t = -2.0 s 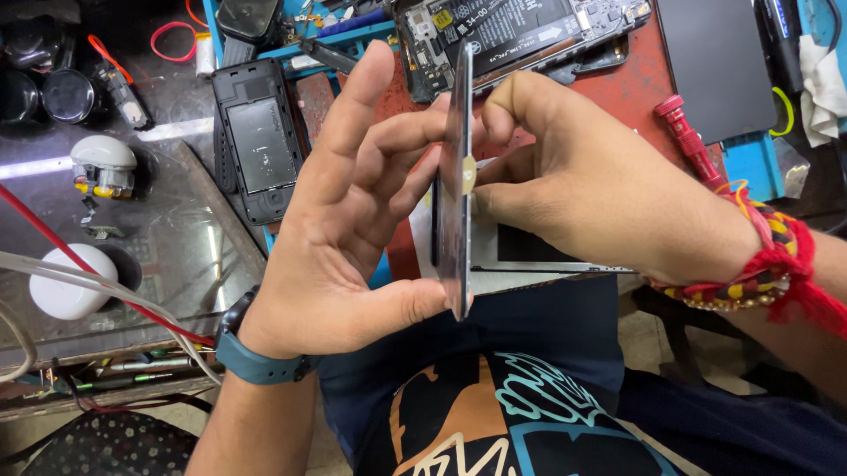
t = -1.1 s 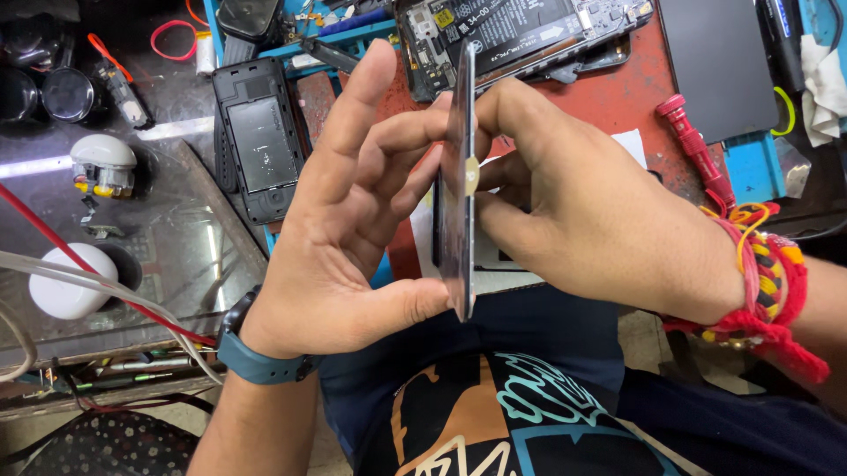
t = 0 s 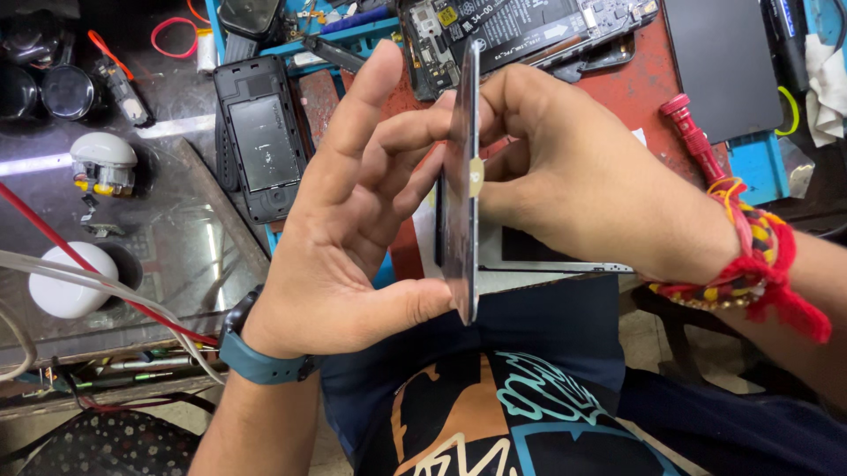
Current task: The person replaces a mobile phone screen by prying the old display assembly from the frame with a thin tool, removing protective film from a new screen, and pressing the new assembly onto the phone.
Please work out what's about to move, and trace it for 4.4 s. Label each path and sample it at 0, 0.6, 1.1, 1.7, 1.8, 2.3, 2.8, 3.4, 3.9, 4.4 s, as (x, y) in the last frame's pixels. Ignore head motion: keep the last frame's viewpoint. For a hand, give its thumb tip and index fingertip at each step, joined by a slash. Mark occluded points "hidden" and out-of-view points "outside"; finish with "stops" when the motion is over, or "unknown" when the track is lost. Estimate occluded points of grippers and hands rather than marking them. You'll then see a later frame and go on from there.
right hand: (462, 187)/(466, 141) (480, 173)/(481, 125) (467, 183)/(477, 140) (455, 198)/(466, 143) (454, 200)/(466, 142) (484, 214)/(482, 186) (476, 227)/(491, 210) (470, 224)/(483, 206) (473, 241)/(487, 204) (466, 225)/(476, 200)

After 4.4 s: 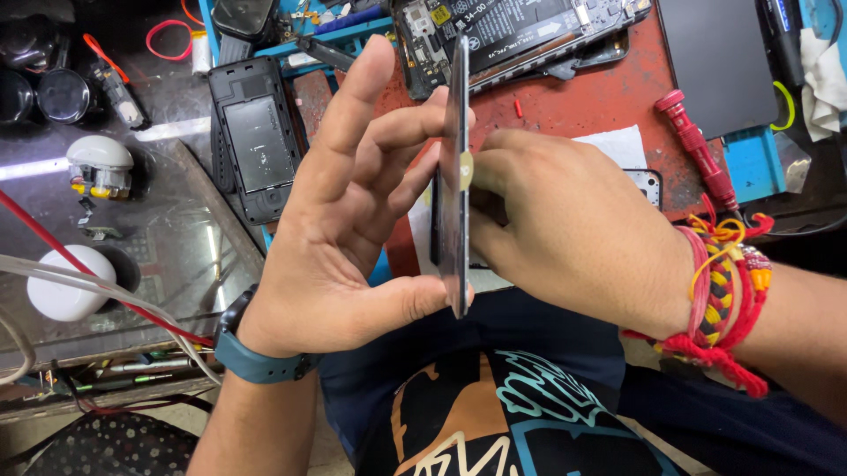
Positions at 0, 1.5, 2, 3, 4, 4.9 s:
black Crown LCD replacement screen: (455, 176) (456, 174) (454, 173) (487, 182) (587, 207) (559, 215)
left hand: (458, 298)/(367, 72) (457, 294)/(366, 69) (459, 294)/(367, 70) (474, 300)/(392, 75) (539, 306)/(517, 70) (438, 225)/(452, 147)
right hand: (460, 223)/(470, 197) (469, 203)/(476, 182) (462, 229)/(477, 206) outside/(556, 463) (648, 314)/(655, 154) (646, 278)/(640, 191)

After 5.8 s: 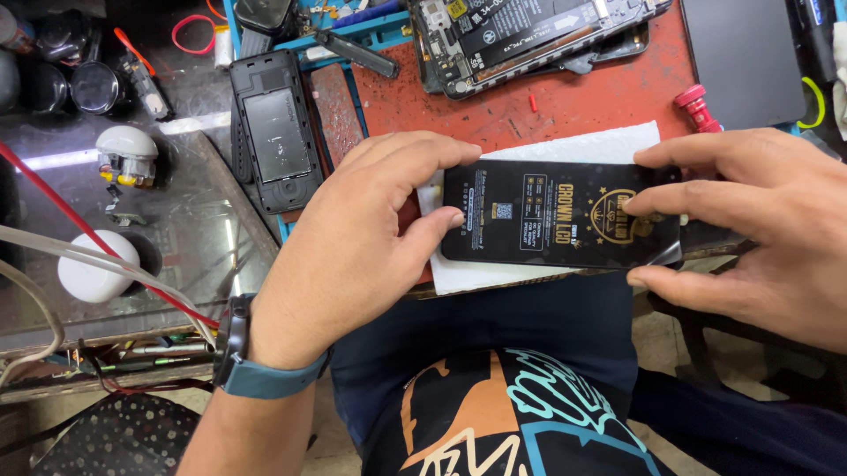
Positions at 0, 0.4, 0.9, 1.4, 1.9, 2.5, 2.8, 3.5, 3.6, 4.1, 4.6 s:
black Crown LCD replacement screen: (561, 214) (559, 214) (565, 218) (594, 226) (622, 246) (606, 378) (564, 416) (565, 429) (564, 425) (564, 392) (575, 404)
blue-edged phone body: hidden hidden (565, 220) (594, 203) (621, 239) (609, 370) (577, 395) (574, 416) (572, 409) (566, 382) (577, 393)
left hand: (452, 220)/(464, 152) (452, 219)/(466, 151) (480, 224)/(494, 122) (471, 235)/(498, 146) (550, 286)/(557, 228) (571, 433)/(565, 405) (562, 447)/(539, 361) (560, 457)/(561, 381) (562, 446)/(559, 373) (556, 416)/(561, 365) (547, 418)/(560, 374)
right hand: (651, 279)/(639, 203) (639, 278)/(639, 204) (624, 262)/(629, 160) (637, 236)/(632, 201) (651, 246)/(664, 197) (626, 366)/(623, 296) (604, 416)/(593, 363) (597, 444)/(582, 396) (591, 437)/(579, 388) (591, 406)/(576, 353) (609, 412)/(593, 364)

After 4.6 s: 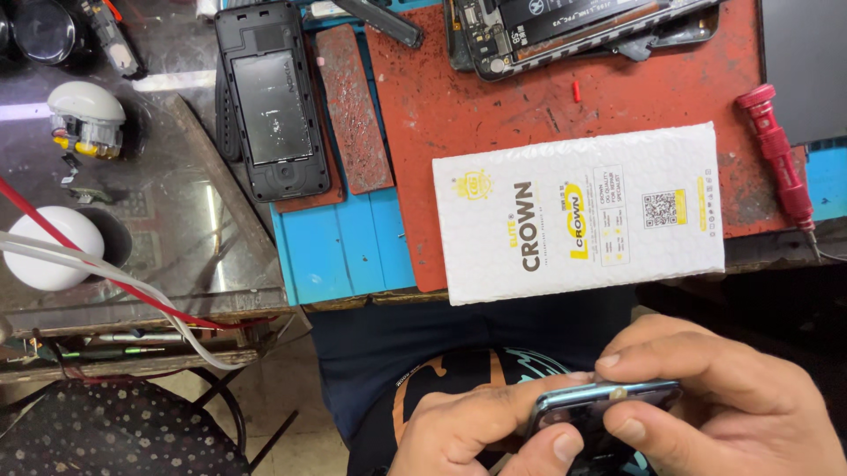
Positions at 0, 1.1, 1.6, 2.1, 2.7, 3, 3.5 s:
black Crown LCD replacement screen: (590, 420) (534, 409) (532, 402) (534, 397) (538, 399) (542, 403) (539, 419)
blue-edged phone body: (593, 407) (534, 406) (532, 399) (534, 394) (538, 396) (542, 400) (539, 411)
left hand: (564, 443)/(577, 388) (502, 402)/(486, 360) (520, 386)/(517, 366) (525, 377)/(520, 361) (526, 376)/(522, 362) (528, 387)/(522, 368) (503, 448)/(499, 387)
right hand: (623, 426)/(611, 374) (573, 451)/(573, 365) (578, 447)/(604, 388) (581, 442)/(609, 383) (585, 440)/(612, 378) (592, 443)/(616, 385) (603, 448)/(611, 390)

